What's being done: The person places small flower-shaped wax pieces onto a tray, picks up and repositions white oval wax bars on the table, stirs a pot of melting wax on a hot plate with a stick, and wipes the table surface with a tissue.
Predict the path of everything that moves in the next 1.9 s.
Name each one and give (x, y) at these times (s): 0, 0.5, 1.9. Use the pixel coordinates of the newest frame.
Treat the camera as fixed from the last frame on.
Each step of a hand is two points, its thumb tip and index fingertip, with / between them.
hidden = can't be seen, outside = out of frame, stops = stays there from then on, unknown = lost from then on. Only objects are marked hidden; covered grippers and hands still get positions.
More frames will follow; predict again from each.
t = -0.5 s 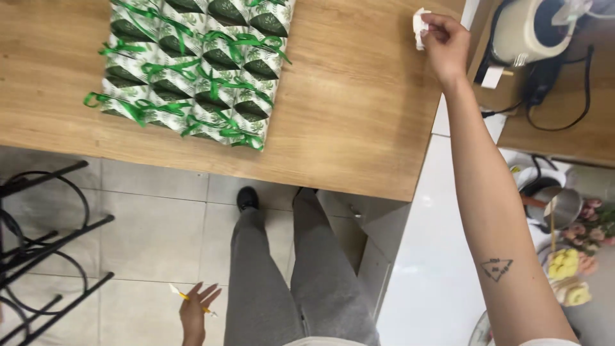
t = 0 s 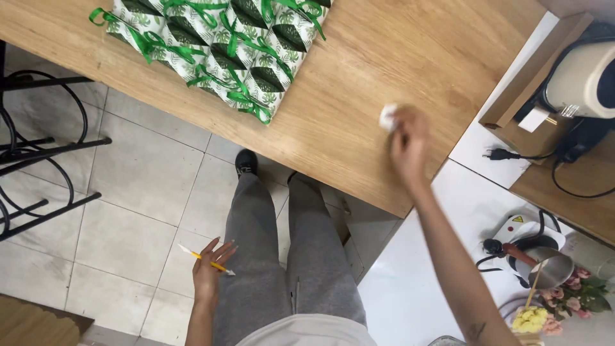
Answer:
white tissue: (389, 117) (487, 23) (412, 102)
left hand: (205, 251)/(217, 238) (207, 254)/(217, 240) (217, 258)/(227, 241)
right hand: (401, 127)/(390, 121) (491, 25)/(488, 25) (409, 118)/(406, 99)

